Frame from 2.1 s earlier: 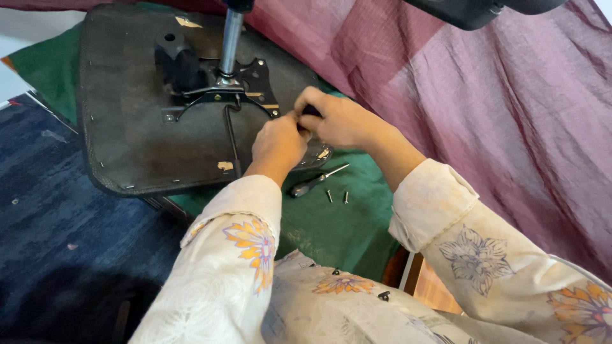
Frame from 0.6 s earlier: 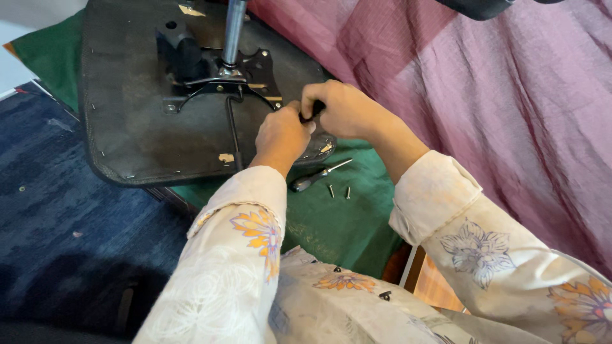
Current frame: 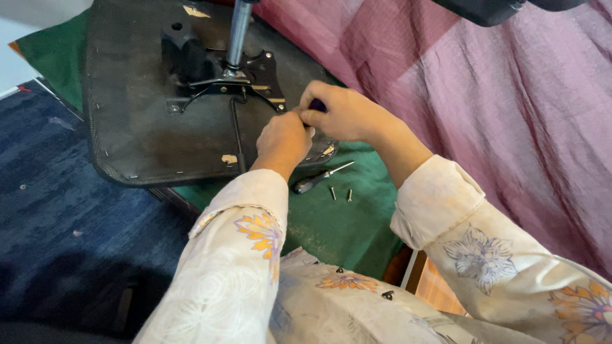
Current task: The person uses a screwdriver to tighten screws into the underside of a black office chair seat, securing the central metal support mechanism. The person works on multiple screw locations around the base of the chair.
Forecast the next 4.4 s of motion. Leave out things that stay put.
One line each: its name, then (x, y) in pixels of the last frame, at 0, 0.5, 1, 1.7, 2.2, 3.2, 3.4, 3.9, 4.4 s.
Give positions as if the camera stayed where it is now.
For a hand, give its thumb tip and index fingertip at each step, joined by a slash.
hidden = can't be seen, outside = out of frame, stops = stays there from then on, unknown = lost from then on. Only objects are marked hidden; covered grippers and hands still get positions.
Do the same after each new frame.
right hand: (300, 117)/(300, 104) (311, 122)/(306, 107) (309, 119)/(302, 111) (313, 126)/(307, 116) (309, 114)/(320, 109) (309, 112)/(311, 95) (304, 104)/(310, 100) (303, 106)/(312, 88) (316, 115)/(306, 106)

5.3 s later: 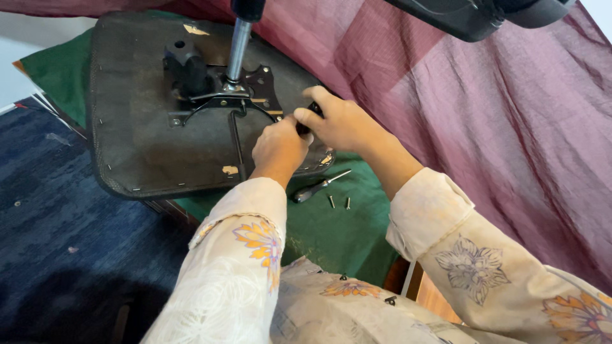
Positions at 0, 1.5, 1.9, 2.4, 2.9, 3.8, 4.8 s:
left hand: (310, 137)/(298, 123) (300, 151)/(295, 119) (294, 159)/(291, 125) (312, 149)/(298, 114) (317, 151)/(306, 125) (311, 158)/(300, 126) (311, 169)/(296, 127)
right hand: (303, 116)/(309, 103) (307, 108)/(311, 93) (311, 107)/(309, 93) (310, 117)/(310, 107) (312, 113)/(319, 100) (316, 115)/(314, 93) (319, 118)/(322, 102)

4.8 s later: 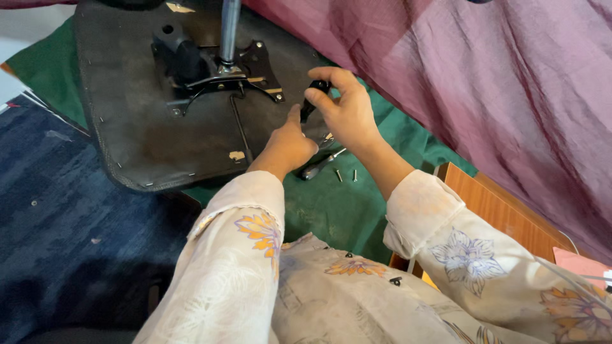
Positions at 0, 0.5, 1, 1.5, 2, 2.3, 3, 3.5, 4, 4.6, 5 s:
left hand: (309, 148)/(290, 104) (308, 150)/(288, 105) (304, 146)/(286, 107) (289, 143)/(285, 113) (295, 151)/(285, 108) (299, 151)/(284, 109) (305, 145)/(293, 104) (309, 132)/(295, 100) (308, 118)/(297, 103) stops

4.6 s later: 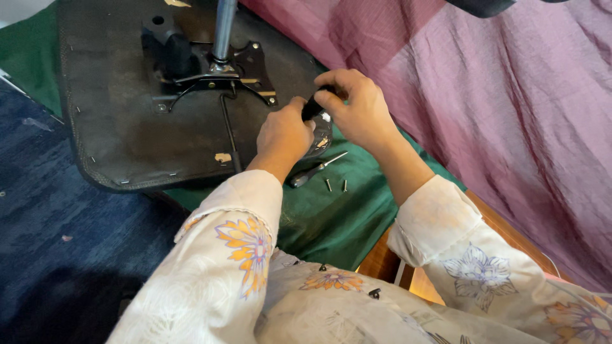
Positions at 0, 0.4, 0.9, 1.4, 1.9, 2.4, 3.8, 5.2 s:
right hand: (321, 95)/(321, 79) (320, 99)/(318, 79) (319, 103)/(314, 85) (321, 107)/(311, 87) (324, 104)/(316, 81) (316, 102)/(317, 81) (318, 99)/(322, 80) (324, 106)/(323, 78)

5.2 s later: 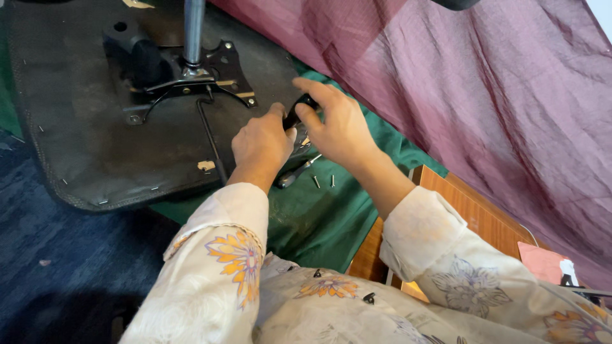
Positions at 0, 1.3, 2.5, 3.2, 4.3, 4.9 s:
left hand: (294, 132)/(281, 117) (300, 135)/(288, 116) (298, 130)/(289, 106) stops
right hand: (299, 106)/(296, 78) (297, 114)/(302, 108) (294, 113)/(304, 104) (296, 120)/(292, 106) (295, 108)/(298, 101) (294, 102)/(302, 100)

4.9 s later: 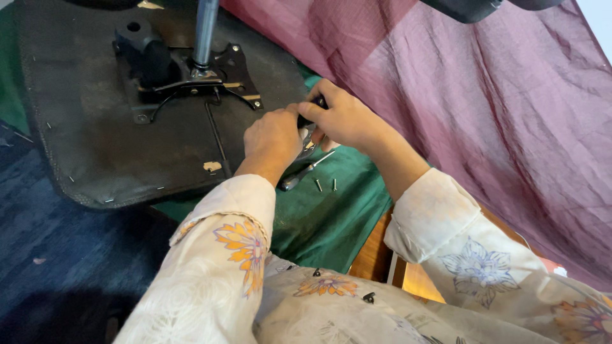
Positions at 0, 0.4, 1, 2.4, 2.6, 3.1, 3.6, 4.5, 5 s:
large black-handled screwdriver: (308, 114) (307, 110) (308, 108) (300, 103) (301, 103) (303, 105) (304, 106) (305, 102) (306, 100)
left hand: (305, 132)/(296, 116) (301, 133)/(292, 118) (302, 129)/(295, 111) (295, 125)/(285, 106) (296, 123)/(288, 105) stops
right hand: (301, 107)/(309, 106) (297, 112)/(306, 100) (301, 107)/(312, 89) (299, 97)/(301, 80) (299, 94)/(302, 92) (297, 98)/(303, 99) (303, 96)/(312, 86) (301, 112)/(290, 93) (302, 99)/(307, 93)

